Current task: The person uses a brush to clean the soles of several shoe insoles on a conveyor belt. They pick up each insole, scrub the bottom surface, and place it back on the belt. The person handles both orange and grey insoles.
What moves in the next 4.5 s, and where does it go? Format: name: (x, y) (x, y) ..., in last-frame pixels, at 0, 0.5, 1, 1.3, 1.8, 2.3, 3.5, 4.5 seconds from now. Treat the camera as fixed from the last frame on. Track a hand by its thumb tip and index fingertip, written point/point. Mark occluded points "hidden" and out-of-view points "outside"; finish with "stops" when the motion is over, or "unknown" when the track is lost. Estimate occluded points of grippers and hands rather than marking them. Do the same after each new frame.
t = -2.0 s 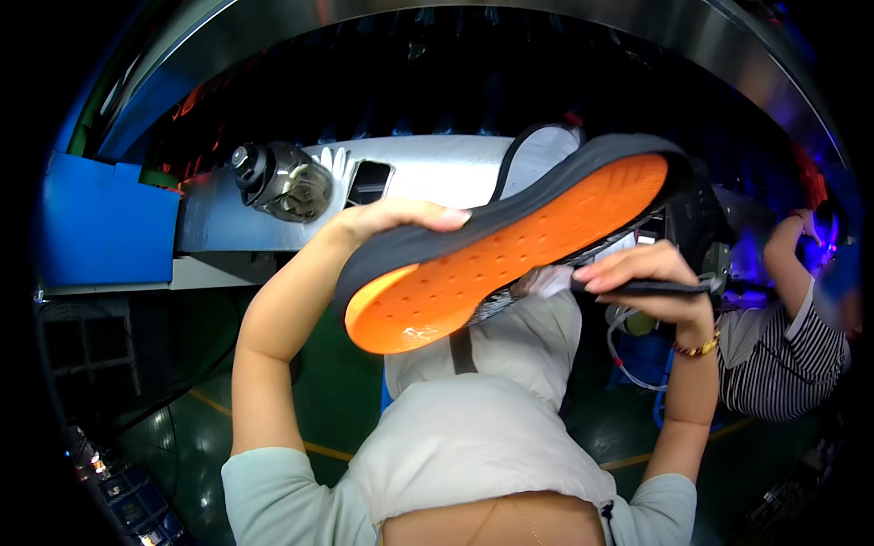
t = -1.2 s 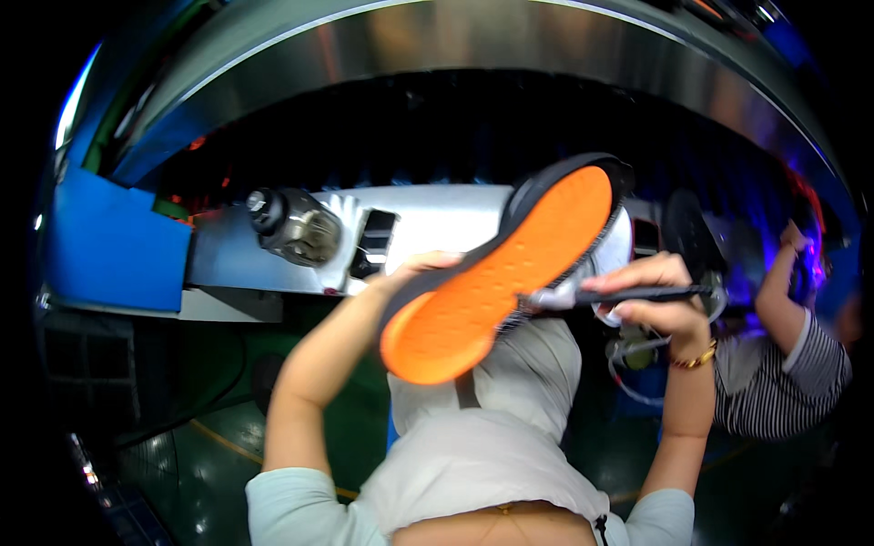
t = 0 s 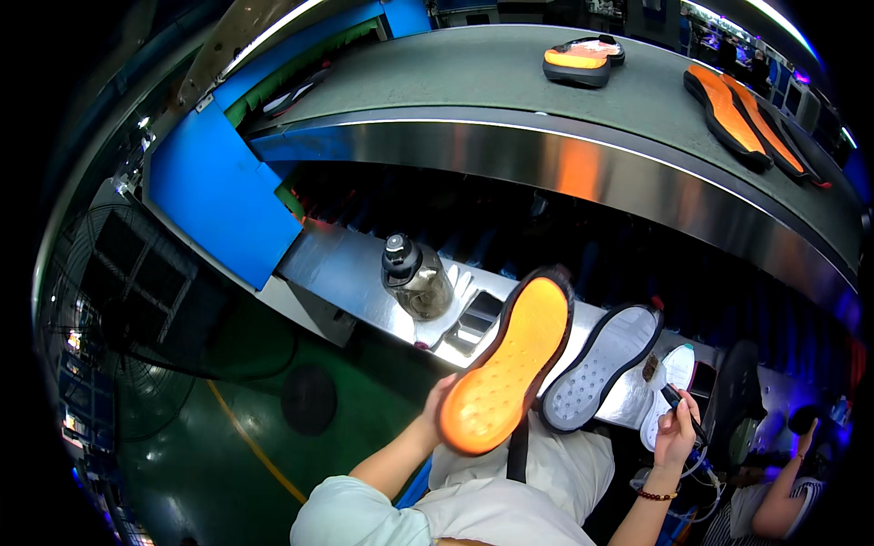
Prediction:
black-handled brush with tube: (675, 399) (675, 390) (685, 408) (676, 422) (688, 421) (692, 413) (631, 408) (638, 437)
orange sole with black rim: (508, 362) (439, 55) (449, 64) stops
orange sole with black rim: (725, 117) (725, 117) (725, 117) (721, 111) (684, 188) (529, 269) (570, 356) (564, 320)
left hand: (448, 371)/(486, 374) (394, 91)/(439, 73) (625, 65)/(613, 50) (737, 169)/(729, 149) (632, 174)/(640, 163) (461, 325)/(544, 291) (528, 304)/(579, 298) (504, 279)/(555, 253)
right hand: (684, 401)/(681, 389) (688, 396)/(684, 384) (693, 412)/(692, 403) (683, 425)/(682, 416) (686, 424)/(693, 413) (695, 418)/(698, 408) (619, 412)/(620, 399) (617, 450)/(619, 432)

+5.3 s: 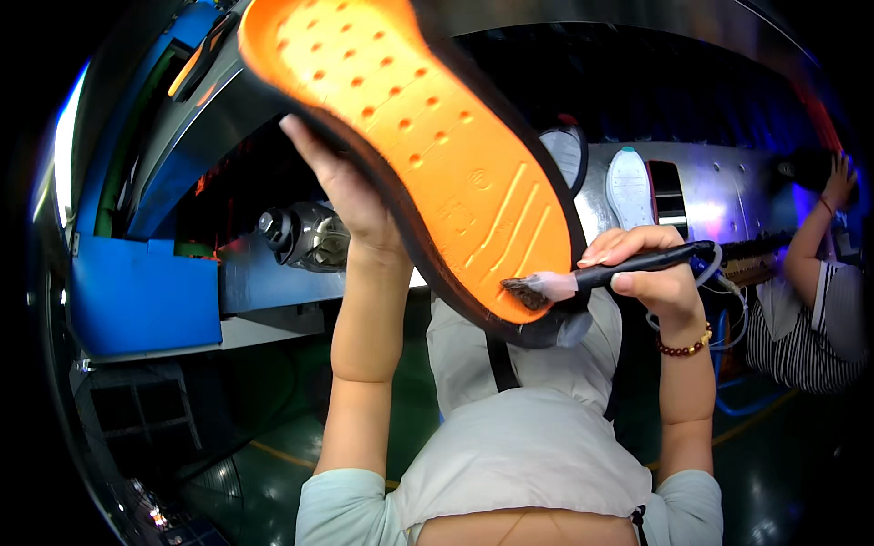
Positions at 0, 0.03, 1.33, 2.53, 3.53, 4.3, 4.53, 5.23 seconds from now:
black-handled brush with tube: (601, 274) (596, 276) (554, 340) (635, 286) (570, 153) (565, 240) (569, 233) (589, 314)
orange sole with black rim: (426, 157) (433, 157) (480, 122) (530, 246) (520, 219) (517, 222) (490, 198) (417, 173)
left hand: (280, 146)/(349, 81) (278, 136)/(351, 77) (364, 184)/(391, 175) (443, 221)/(488, 229) (449, 186)/(515, 164) (423, 196)/(502, 163) (391, 192)/(459, 143) (309, 186)/(386, 103)
right hand: (615, 290)/(606, 267) (616, 290)/(607, 265) (535, 362)/(524, 349) (610, 305)/(592, 298) (564, 155)/(558, 138) (543, 253)/(532, 234) (556, 248)/(547, 227) (576, 338)/(563, 319)

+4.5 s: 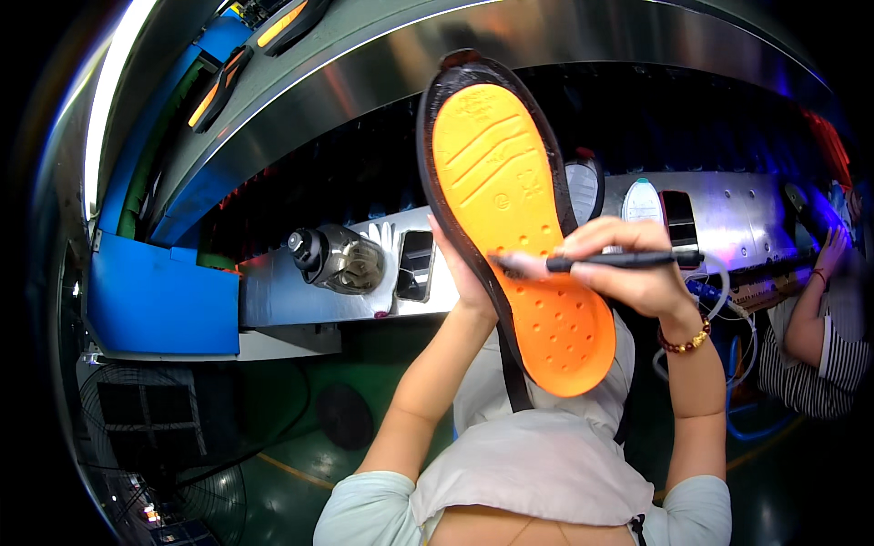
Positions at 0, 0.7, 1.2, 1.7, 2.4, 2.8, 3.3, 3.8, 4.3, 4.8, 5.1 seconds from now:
black-handled brush with tube: (590, 262) (606, 338) (577, 334) (611, 334) (634, 316) (666, 310) (608, 298) (640, 318) (677, 262) (679, 266) (669, 272)
orange sole with black rim: (516, 229) (450, 202) (515, 171) (570, 262) (545, 289) (533, 279) (577, 271) (535, 246) outside outside outside
left hand: (424, 220)/(489, 176) (349, 209)/(423, 135) (420, 251)/(476, 203) (524, 233)/(552, 251) (487, 262)/(510, 276) (437, 267)/(466, 272) (513, 273)/(553, 270) (446, 263)/(489, 253) (309, 34)/outside outside outside
right hand: (577, 276)/(570, 257) (594, 361)/(583, 343) (574, 359)/(564, 335) (613, 354)/(601, 349) (639, 327)/(620, 329) (663, 328)/(655, 315) (616, 314)/(602, 294) (645, 327)/(639, 304) (683, 264)/(679, 249) (686, 269)/(682, 258) (677, 276)/(673, 266)

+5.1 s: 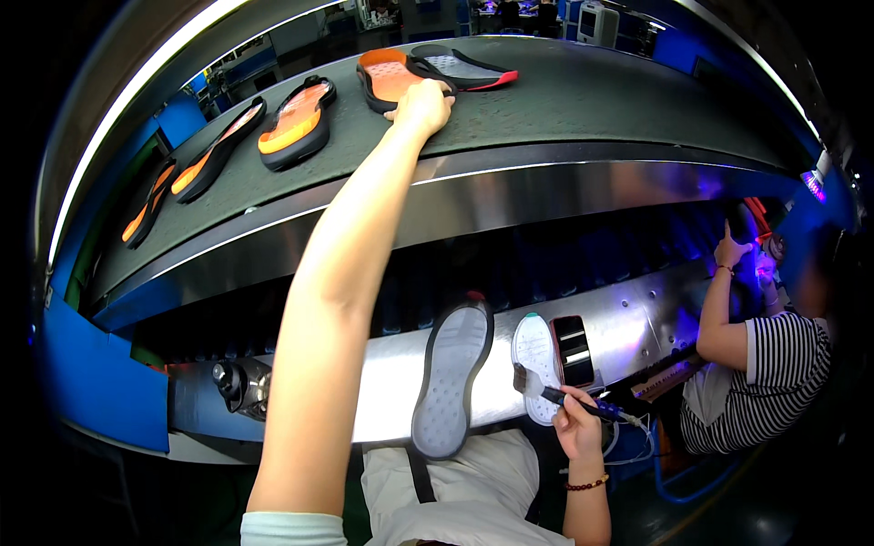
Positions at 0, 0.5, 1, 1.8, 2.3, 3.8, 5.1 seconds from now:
black-handled brush with tube: (560, 396) (539, 388) (582, 385) (456, 368) (437, 423) (486, 447) (470, 444)
orange sole with black rim: (396, 81) (499, 76) (439, 182) (418, 399) (400, 373) (378, 366) (382, 333)
left hand: (451, 102)/(446, 90) (507, 111)/(492, 104) (381, 245)/(402, 220) (339, 374)/(392, 346) (343, 362)/(392, 336) (288, 348)/(336, 306) (316, 416)/(361, 363)
right hand: (568, 398)/(563, 390) (545, 390)/(540, 382) (579, 388)/(582, 374) (454, 373)/(450, 356) (424, 418)/(419, 409) (476, 463)/(464, 452) (473, 461)/(471, 442)

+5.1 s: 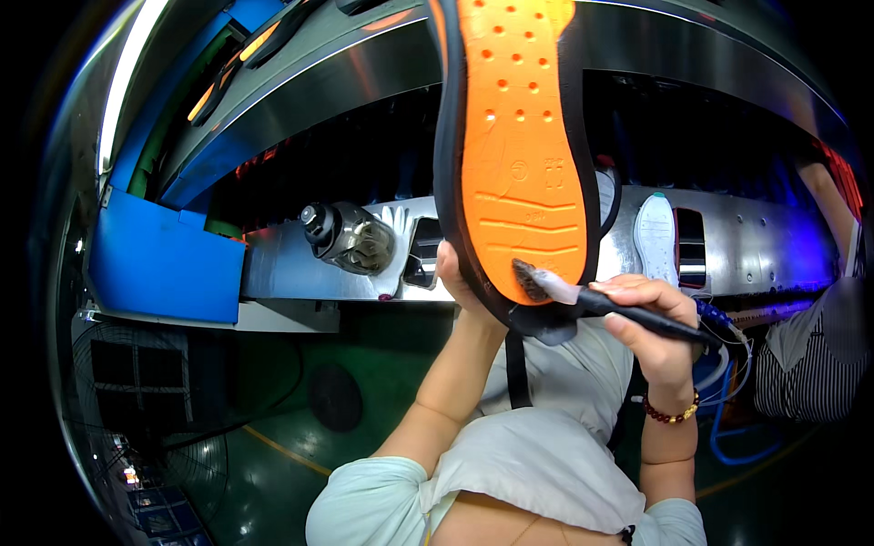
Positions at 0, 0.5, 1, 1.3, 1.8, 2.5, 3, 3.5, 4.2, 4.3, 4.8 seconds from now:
black-handled brush with tube: (608, 303) (609, 300) (578, 345) (597, 303) (611, 333) (646, 321) (646, 328) (623, 235) (600, 320) (617, 246) (602, 267)
orange sole with black rim: (519, 157) (534, 160) (534, 154) (547, 153) (600, 218) (571, 293) (549, 274) (560, 252) (536, 255) (546, 263) (534, 231)
left hand: (426, 250)/(490, 190) (403, 242)/(501, 178) (427, 219)/(482, 174) (425, 205)/(468, 189) (497, 193)/(554, 194) (502, 259)/(536, 272) (456, 239)/(500, 244) (517, 202)/(574, 203) (470, 211)/(532, 202) (479, 216)/(545, 203) (450, 198)/(510, 167)
right hand: (607, 325)/(610, 300) (609, 316)/(616, 297) (580, 362)/(577, 344) (603, 324)/(600, 298) (597, 352)/(588, 339) (635, 335)/(625, 326) (635, 345)/(628, 332) (616, 240)/(613, 224) (589, 326)/(583, 314) (610, 248)/(605, 236) (591, 277)/(586, 261)

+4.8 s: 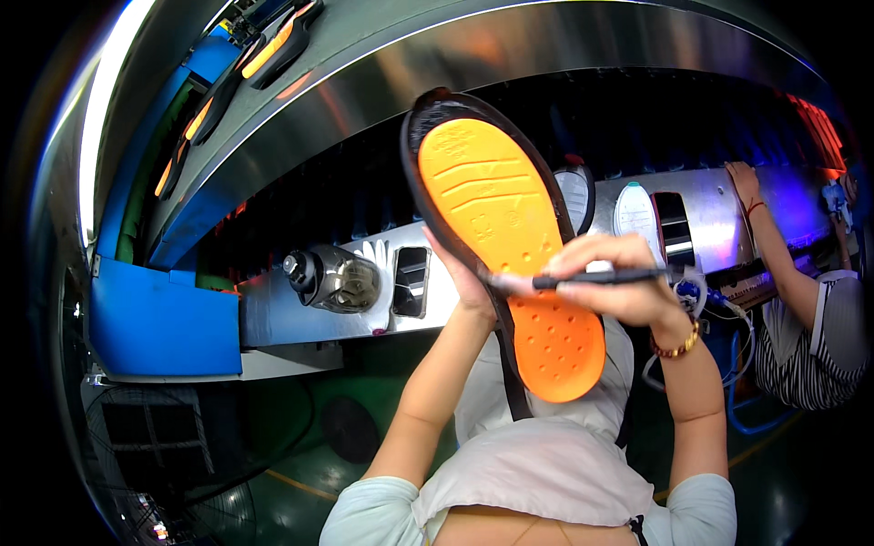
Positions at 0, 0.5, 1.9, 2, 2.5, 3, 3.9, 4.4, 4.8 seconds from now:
black-handled brush with tube: (576, 280) (596, 292) (586, 339) (607, 341) (616, 330) (631, 289) (630, 194) (655, 278) (672, 275)
orange sole with black rim: (508, 248) (459, 226) (549, 237) (552, 267) (548, 307) (529, 299) (527, 265) (404, 37) outside
left hand: (419, 231)/(475, 187) (365, 225)/(437, 138) (479, 233)/(511, 235) (505, 244)/(532, 253) (512, 275)/(529, 294) (443, 282)/(470, 290) (469, 266)/(511, 269) (353, 44)/(415, 14) (339, 1)/outside
right hand: (567, 292)/(559, 277) (590, 311)/(587, 291) (585, 356)/(573, 346) (602, 364)/(590, 355) (609, 347)/(595, 343) (634, 307)/(622, 292) (628, 195)/(623, 185) (667, 283)/(660, 268) (682, 275)/(675, 263)

